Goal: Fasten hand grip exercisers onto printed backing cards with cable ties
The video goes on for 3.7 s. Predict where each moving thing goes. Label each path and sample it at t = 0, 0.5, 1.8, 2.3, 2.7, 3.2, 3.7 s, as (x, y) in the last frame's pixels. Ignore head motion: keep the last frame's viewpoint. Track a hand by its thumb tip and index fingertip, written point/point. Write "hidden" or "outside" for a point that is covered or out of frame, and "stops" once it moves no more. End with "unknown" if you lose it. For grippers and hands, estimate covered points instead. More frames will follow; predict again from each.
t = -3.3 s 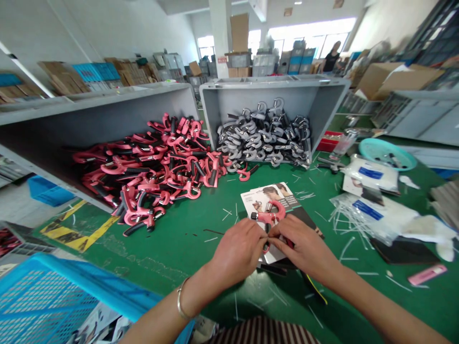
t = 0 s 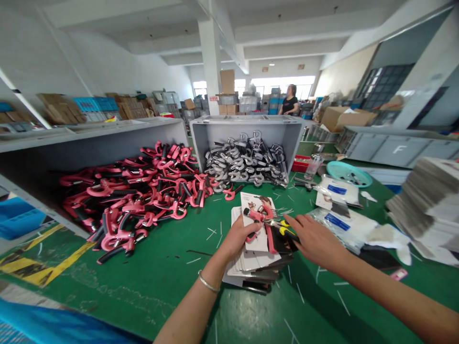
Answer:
pink and black hand grip: (262, 221) (258, 219) (154, 274) (160, 278) stops
printed backing card: (264, 224) (259, 222) (167, 261) (166, 276) stops
yellow-handled cutting pliers: (286, 228) (283, 231) (310, 258) (315, 269) (315, 269) (308, 269) (294, 307)
left hand: (262, 224)/(261, 212) (258, 216)/(256, 207) (196, 273)/(197, 253) outside unknown
right hand: (295, 235)/(284, 218) (290, 239)/(279, 220) (302, 288)/(295, 264) outside outside/(342, 343) (310, 283)/(310, 284) (318, 257)/(320, 261)

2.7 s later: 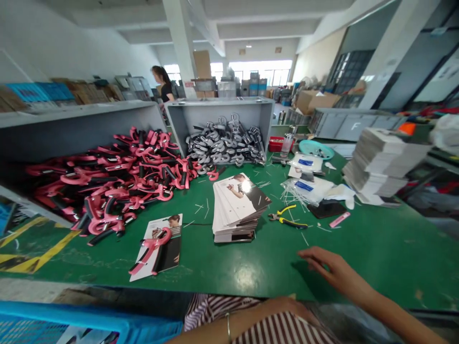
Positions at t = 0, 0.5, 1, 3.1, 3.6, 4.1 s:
yellow-handled cutting pliers: (284, 218) (279, 221) (270, 250) stops
printed backing card: (242, 197) (242, 197) (240, 201) (215, 200) stops
white cable tie: hidden hidden (278, 211) (212, 192) (210, 194) (209, 194)
right hand: (311, 263)/(299, 258) (278, 227)/(279, 228) (288, 213)/(289, 216) (212, 190)/(211, 194) (213, 190)/(210, 193) (213, 194)/(209, 196)

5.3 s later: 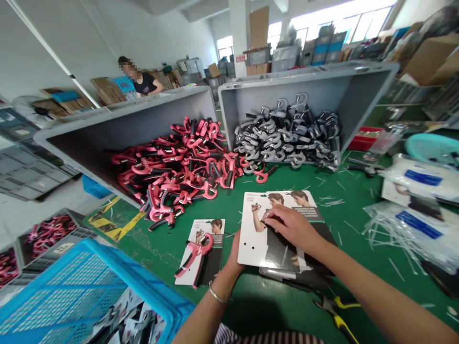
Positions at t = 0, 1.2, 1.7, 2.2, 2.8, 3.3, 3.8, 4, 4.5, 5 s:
printed backing card: (266, 230) (269, 233) (269, 230) (272, 230) (276, 233) (329, 239) (328, 238) (329, 239) (307, 225) (283, 227)
flat black phone: (445, 275) (445, 275) (445, 275) (445, 275) (445, 275) outside outside outside outside outside
right hand: (266, 218)/(267, 222) (277, 220)/(269, 226) (273, 230)/(268, 225) (271, 229)/(266, 230) (423, 262)/(419, 250) outside outside outside (419, 242)/(410, 241) (365, 227)/(362, 227)

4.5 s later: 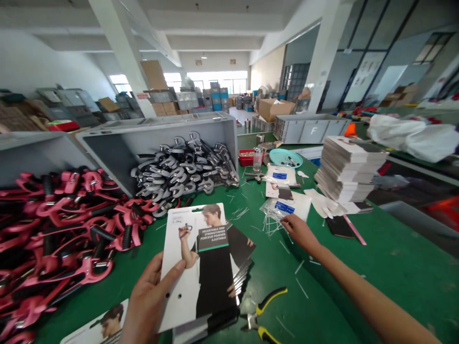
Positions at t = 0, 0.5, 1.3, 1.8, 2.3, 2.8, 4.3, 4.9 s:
printed backing card: (197, 262) (186, 274) (171, 266) (209, 277) (204, 279) (191, 285) (185, 300) (185, 301)
white cable tie: hidden hidden (247, 226) (249, 211) (228, 198) (166, 262) (150, 275) (145, 293)
left hand: (191, 260)/(181, 246) (162, 297)/(163, 284) (138, 299)/(139, 277) (172, 269)/(177, 266) (158, 277)/(165, 272) (158, 274)/(164, 270) (147, 291)/(155, 283) (117, 304)/(130, 285)
right hand: (284, 222)/(282, 223) (260, 226)/(260, 226) (243, 229)/(242, 224) (252, 216)/(254, 219) (221, 207)/(225, 209) (162, 255)/(170, 257) (152, 277)/(147, 280) (146, 300)/(144, 299)

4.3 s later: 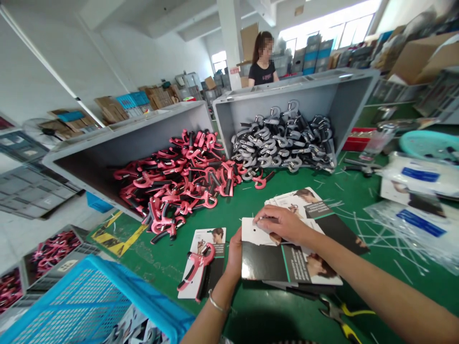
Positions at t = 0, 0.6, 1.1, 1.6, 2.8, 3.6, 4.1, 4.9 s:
printed backing card: (285, 254) (286, 256) (276, 226) hidden (303, 245) stops
pink and black hand grip: (262, 182) (262, 182) (262, 182) (265, 183) (291, 237) stops
white cable tie: (258, 221) (255, 232) (249, 238) hidden hidden hidden hidden hidden
left hand: (254, 231)/(258, 228) (238, 228)/(241, 220) (253, 236)/(253, 233) unknown
right hand: (260, 223)/(255, 223) (256, 236)/(254, 235) (288, 175)/(281, 178) (266, 183)/(264, 179) (302, 243)/(298, 244) (294, 232)/(294, 240) (294, 227)/(295, 235) (302, 229)/(300, 231)

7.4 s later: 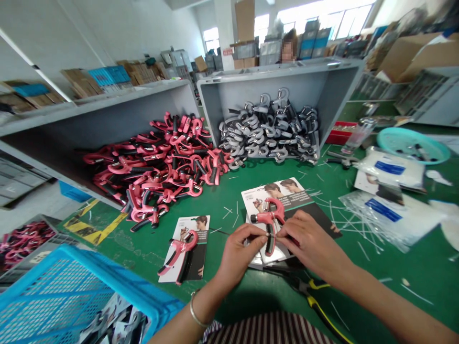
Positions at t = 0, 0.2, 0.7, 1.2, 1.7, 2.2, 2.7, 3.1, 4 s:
yellow-handled cutting pliers: (313, 293) (313, 293) (313, 293) (313, 293) (313, 293) (313, 293) (313, 293) (313, 290) (303, 222)
left hand: (268, 239)/(269, 240) (268, 239)/(270, 240) (270, 241)/(272, 242) (267, 239)/(270, 240) (272, 244)/(276, 249) (268, 243)/(270, 235) (253, 236)/(254, 228) (265, 223)/(254, 213) (265, 215)/(260, 202)
right hand: (276, 238)/(280, 242) (275, 240)/(281, 244) (274, 240)/(279, 244) (277, 242)/(282, 248) (276, 243)/(281, 248) (275, 235)/(275, 238) (314, 255)/(307, 253) (334, 312)/(321, 282) (330, 224)/(294, 205)

